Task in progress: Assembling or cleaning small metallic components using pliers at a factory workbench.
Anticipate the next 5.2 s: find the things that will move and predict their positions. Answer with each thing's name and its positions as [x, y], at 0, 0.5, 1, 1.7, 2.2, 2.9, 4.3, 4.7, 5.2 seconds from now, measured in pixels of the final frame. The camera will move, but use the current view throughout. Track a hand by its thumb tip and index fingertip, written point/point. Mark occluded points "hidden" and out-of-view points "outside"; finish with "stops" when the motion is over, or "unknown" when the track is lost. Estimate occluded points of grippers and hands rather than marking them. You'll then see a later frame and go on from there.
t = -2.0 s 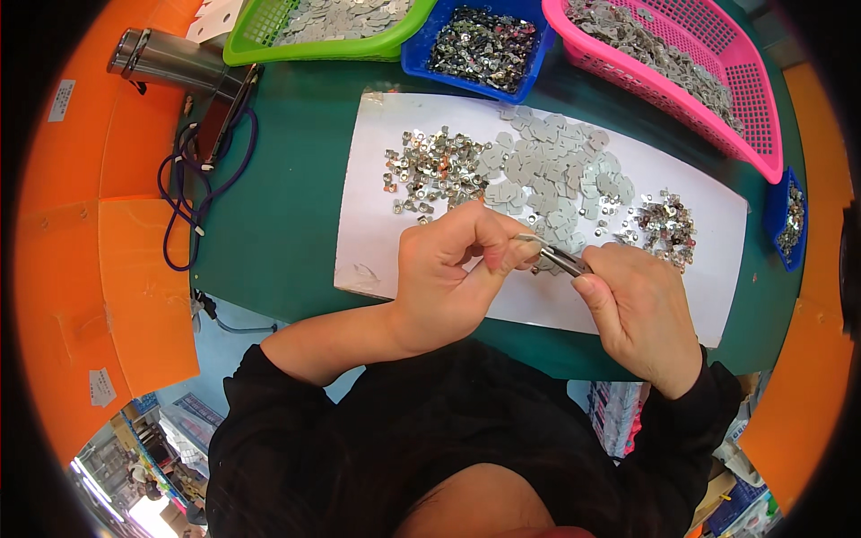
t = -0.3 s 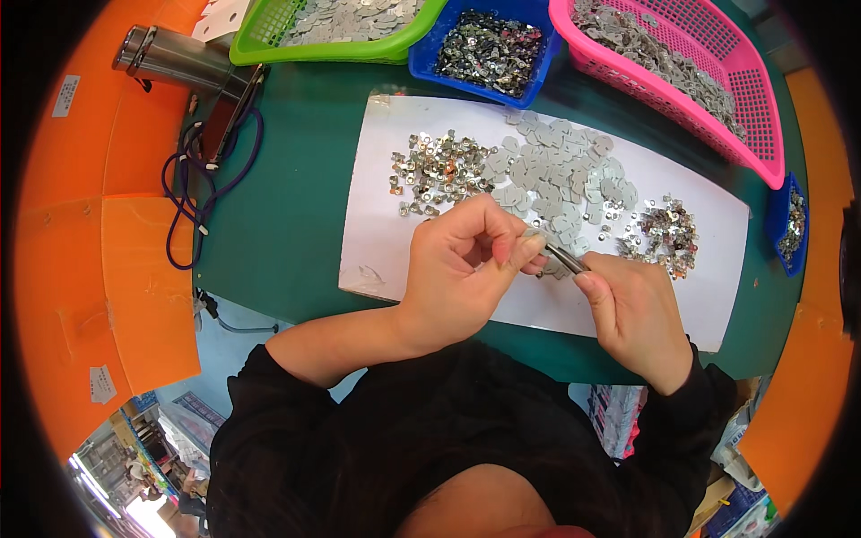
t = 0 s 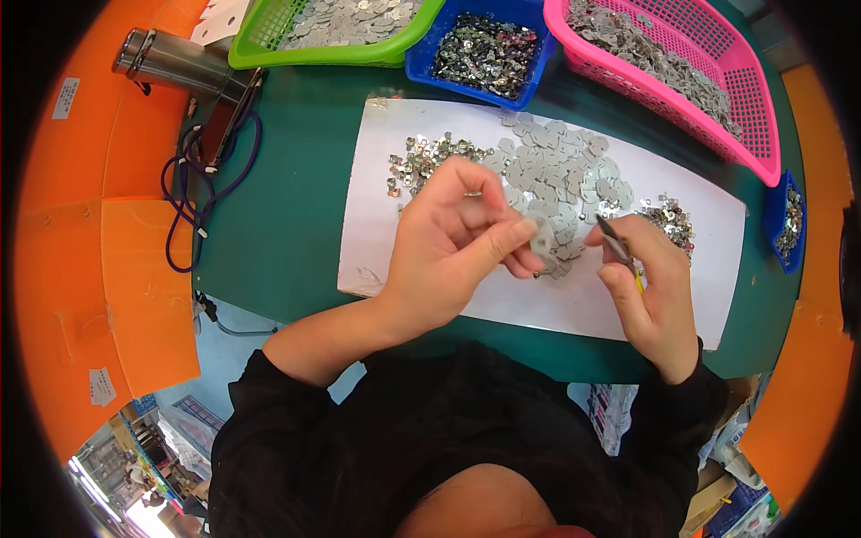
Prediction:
yellow-handled needle-nose pliers: [620, 250] [717, 237] [654, 274] [619, 282] [631, 271] [748, 240] [666, 243] [591, 226] [567, 207]
thin gray mica plate: [540, 235] [521, 207] [544, 224] [571, 246] [583, 243] hidden [536, 205] [515, 182] [526, 188]
small silver metal clip: hidden hidden hidden hidden [584, 248] [715, 219] stops
left hand: [521, 225]/[495, 210] [505, 212]/[505, 190] [531, 260]/[541, 246] [561, 231]/[555, 240] [567, 237]/[563, 247] [532, 199]/[532, 189] [528, 206]/[536, 179] [504, 189]/[511, 159] [515, 199]/[520, 166]
right hand: [586, 270]/[598, 250] [663, 224]/[666, 206] [607, 265]/[610, 243] [581, 261]/[597, 241] [595, 256]/[601, 252] [733, 223]/[733, 221] [623, 222]/[630, 214] [583, 232]/[581, 206] [567, 219]/[574, 200]

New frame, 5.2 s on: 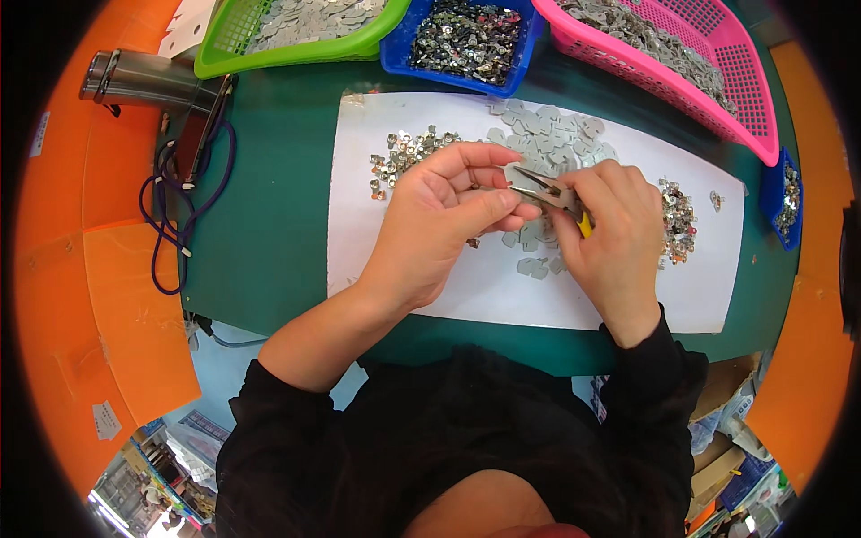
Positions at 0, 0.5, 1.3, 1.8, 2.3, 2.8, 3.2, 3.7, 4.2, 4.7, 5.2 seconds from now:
yellow-handled needle-nose pliers: [565, 196] [626, 198] [636, 210] [635, 228] [677, 201] [469, 195] [462, 188] [592, 150] [574, 166] [621, 207] [624, 228]
thin gray mica plate: [521, 180] [511, 184] [539, 220] [543, 209] [413, 108] [354, 82] [353, 73] [491, 169] [495, 170] [539, 199] [546, 207]
small silver metal clip: hidden hidden hidden hidden hidden hidden hidden [522, 160] [513, 167] [545, 207] [554, 211]
left hand: [510, 194]/[513, 156] [505, 180]/[510, 164] [525, 206]/[528, 200] [518, 217]/[515, 208] [389, 120]/[406, 97] [320, 101]/[344, 74] [342, 90]/[353, 69] [480, 176]/[479, 140] [481, 180]/[484, 136] [519, 208]/[525, 187] [526, 221]/[541, 223]
right hand: [565, 209]/[572, 189] [584, 194]/[590, 186] [583, 219]/[583, 210] [569, 214]/[582, 205] [628, 183]/[624, 179] [488, 202]/[461, 173] [480, 192]/[470, 169] [525, 166]/[529, 171] [509, 182]/[513, 181] [538, 218]/[554, 201] [550, 223]/[574, 204]

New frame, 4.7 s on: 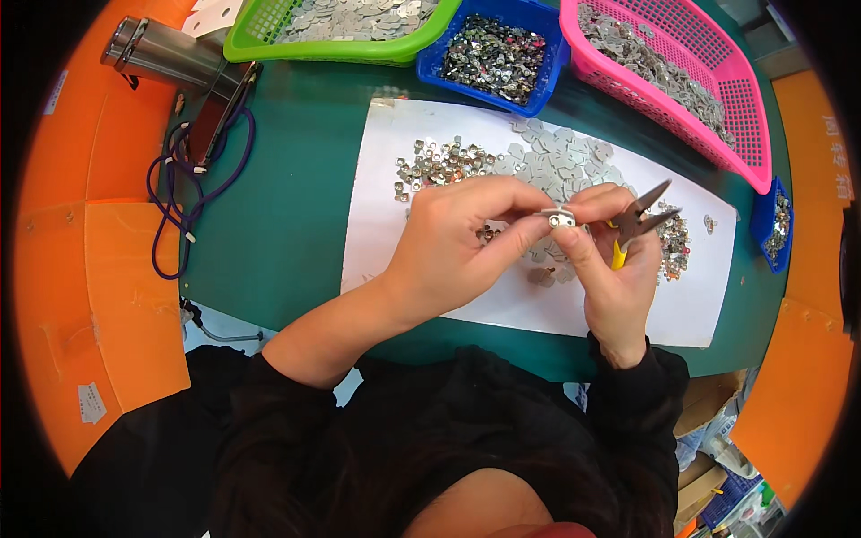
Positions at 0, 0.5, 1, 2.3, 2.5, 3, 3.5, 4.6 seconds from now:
yellow-handled needle-nose pliers: [628, 225] [629, 243] [618, 248] [615, 220] [614, 221] [624, 234] [628, 252] [603, 285]
thin gray mica plate: [556, 213] [561, 221] [553, 221] [551, 207] [555, 209] [563, 222] [567, 239] [564, 267]
small silver metal clip: [561, 221] [568, 225] [559, 224] [565, 220] [563, 217] [567, 227] [570, 241] [566, 271]
left hand: [537, 220]/[544, 201] [543, 232]/[555, 235] [541, 219]/[545, 234] [522, 213]/[535, 198] [528, 217]/[537, 204] [543, 237]/[549, 220] [557, 261]/[557, 240] [542, 271]/[543, 267]
right hand: [555, 230]/[569, 215] [563, 236]/[586, 219] [567, 232]/[576, 224] [577, 216]/[568, 232] [580, 209]/[564, 220] [574, 231]/[570, 221] [572, 243]/[582, 230] [598, 299]/[605, 283]

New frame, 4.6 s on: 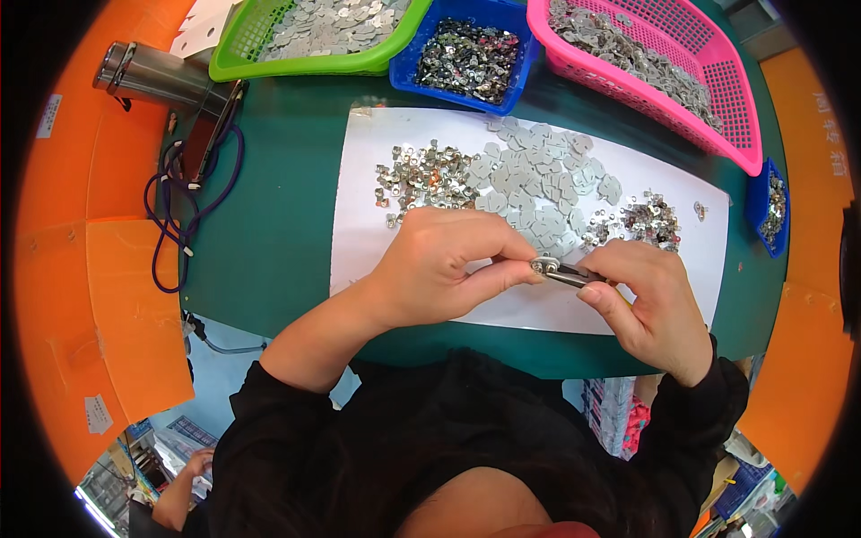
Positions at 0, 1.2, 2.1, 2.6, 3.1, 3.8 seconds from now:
yellow-handled needle-nose pliers: [587, 278] [581, 281] [577, 277] [583, 294] [582, 284] [580, 310]
thin gray mica plate: [543, 262] [542, 262] [541, 259] [540, 304] [534, 279] [527, 315]
left hand: [522, 268]/[522, 263] [523, 274]/[523, 265] [530, 282]/[532, 265] [533, 285]/[519, 316] [534, 274]/[511, 292] [537, 306]/[494, 315]
right hand: [581, 293]/[589, 277] [562, 293]/[587, 283] [564, 284]/[585, 277] [561, 312]/[608, 259] [567, 298]/[597, 252] [572, 318]/[599, 269]

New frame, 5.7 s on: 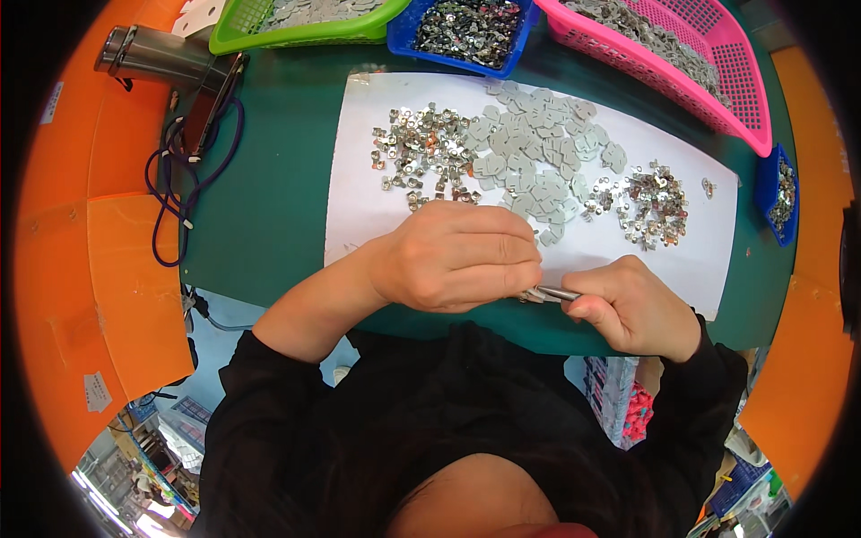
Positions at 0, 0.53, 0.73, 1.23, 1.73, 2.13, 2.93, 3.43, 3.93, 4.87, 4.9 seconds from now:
yellow-handled needle-nose pliers: [572, 297] [594, 280] [593, 279] [595, 269] [592, 270] [589, 269] [600, 261] [597, 272] [593, 247] [613, 221] [614, 220]
thin gray mica plate: [533, 292] [539, 269] [539, 268] [536, 270] [531, 272] [534, 271] [549, 249] [547, 240] [544, 233] [541, 211] [543, 211]
small silver metal clip: hidden [540, 267] [542, 265] hidden hidden hidden hidden hidden [550, 234] [545, 214] [547, 214]
left hand: [523, 277]/[528, 265] [512, 253]/[541, 244] [510, 254]/[539, 243] [516, 258]/[541, 244] [517, 259]/[539, 247] [518, 261]/[538, 247] [519, 248]/[532, 230] [513, 263]/[528, 247] [530, 249]/[534, 244] [532, 222]/[538, 219] [533, 221]/[538, 216]
right hand: [563, 313]/[578, 312] [566, 304]/[615, 257] [567, 299]/[618, 252] [571, 286]/[625, 245] [570, 287]/[622, 249] [569, 290]/[622, 268] [591, 271]/[642, 248] [587, 281]/[644, 277] [589, 259]/[616, 261] [555, 227]/[565, 213] [554, 228]/[565, 213]

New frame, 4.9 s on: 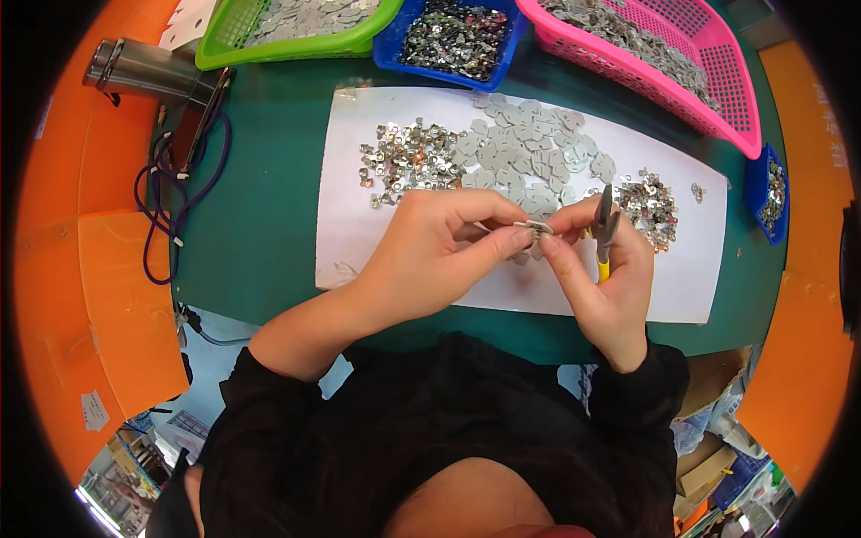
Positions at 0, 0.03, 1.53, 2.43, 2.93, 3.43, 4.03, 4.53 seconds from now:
yellow-handled needle-nose pliers: [604, 234] [605, 233] [588, 180] [550, 242] [538, 298] [509, 270] [510, 349] [545, 361]
thin gray mica plate: [533, 226] [534, 226] [524, 187] [483, 154] [460, 117] [467, 120] [488, 145] [524, 293]
small silver metal clip: [537, 229] [538, 229] [510, 198] [475, 165] [453, 130] [460, 133] [483, 157] [517, 297]
left hand: [524, 237]/[529, 234] [524, 236]/[529, 231] [515, 213]/[526, 167] [463, 149]/[484, 141] [428, 113]/[457, 96] [436, 115]/[464, 98] [467, 134]/[490, 126] [532, 280]/[537, 285]
right hand: [546, 242]/[557, 228] [546, 243]/[557, 228] [547, 194]/[548, 197] [549, 243]/[541, 221] [532, 268]/[525, 252] [506, 249]/[491, 233] [513, 316]/[501, 305] [542, 303]/[531, 307]

